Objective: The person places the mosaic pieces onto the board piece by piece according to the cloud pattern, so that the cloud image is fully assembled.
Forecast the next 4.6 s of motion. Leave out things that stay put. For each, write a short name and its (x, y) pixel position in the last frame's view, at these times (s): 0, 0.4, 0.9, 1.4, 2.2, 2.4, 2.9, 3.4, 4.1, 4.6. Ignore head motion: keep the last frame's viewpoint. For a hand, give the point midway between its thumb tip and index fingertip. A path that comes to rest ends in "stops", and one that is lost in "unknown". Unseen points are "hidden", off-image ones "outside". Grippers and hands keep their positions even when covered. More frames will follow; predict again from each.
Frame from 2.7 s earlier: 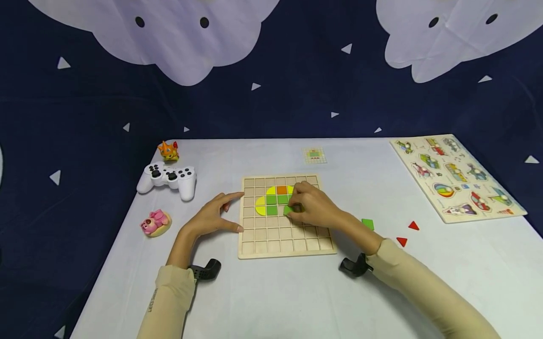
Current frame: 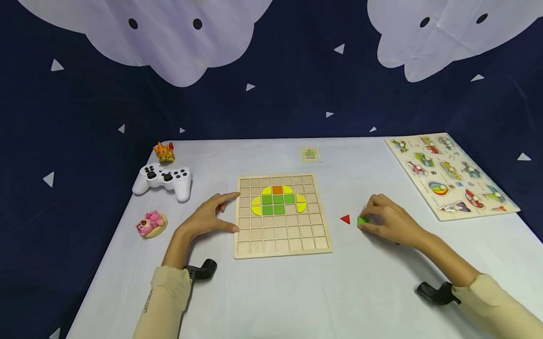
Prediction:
green square mosaic piece: (362, 222) (358, 221) (329, 216) (311, 213) (291, 208) stops
right hand: (362, 225) (357, 223) (329, 219) (309, 214) (290, 211) (289, 211) (301, 208) (334, 214) (348, 219) (347, 220)

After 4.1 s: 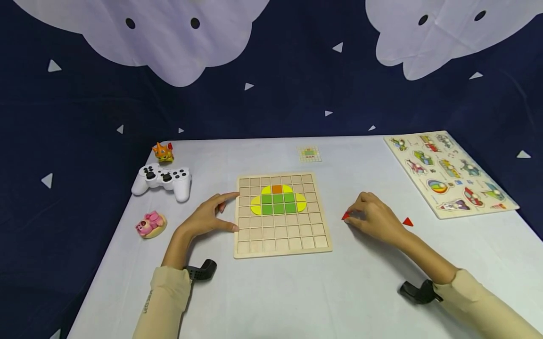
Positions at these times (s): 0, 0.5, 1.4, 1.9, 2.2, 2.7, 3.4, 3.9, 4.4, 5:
red triangle mosaic piece: (346, 217) (345, 217) (308, 220) (282, 222) (276, 221) (269, 223) stops
right hand: (348, 218) (346, 219) (309, 222) (283, 225) (277, 223) (269, 223) (268, 225) (282, 223) (334, 221) (377, 231)

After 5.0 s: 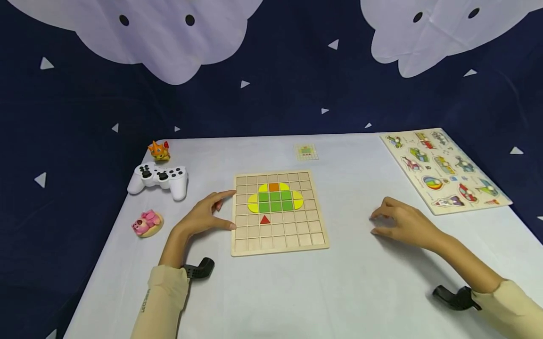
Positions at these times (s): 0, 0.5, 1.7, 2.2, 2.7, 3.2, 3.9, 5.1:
red triangle mosaic piece: hidden (393, 233) (346, 223) (313, 220) (291, 220) (279, 219) stops
right hand: (373, 228) (394, 235) (347, 225) (313, 223) (291, 222) (279, 221) (280, 220) (368, 218)

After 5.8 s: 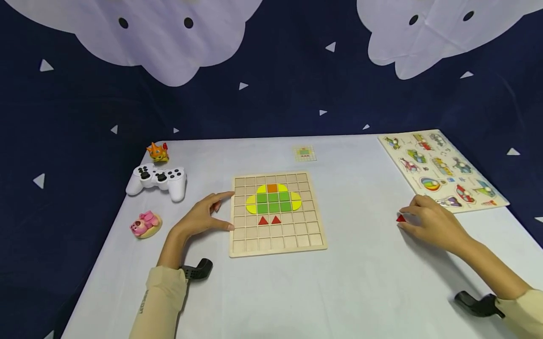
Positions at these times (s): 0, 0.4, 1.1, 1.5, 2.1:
red triangle mosaic piece: (400, 218) (401, 218) (360, 213) (317, 211) hidden
right hand: (402, 221) (401, 223) (360, 218) (318, 214) unknown

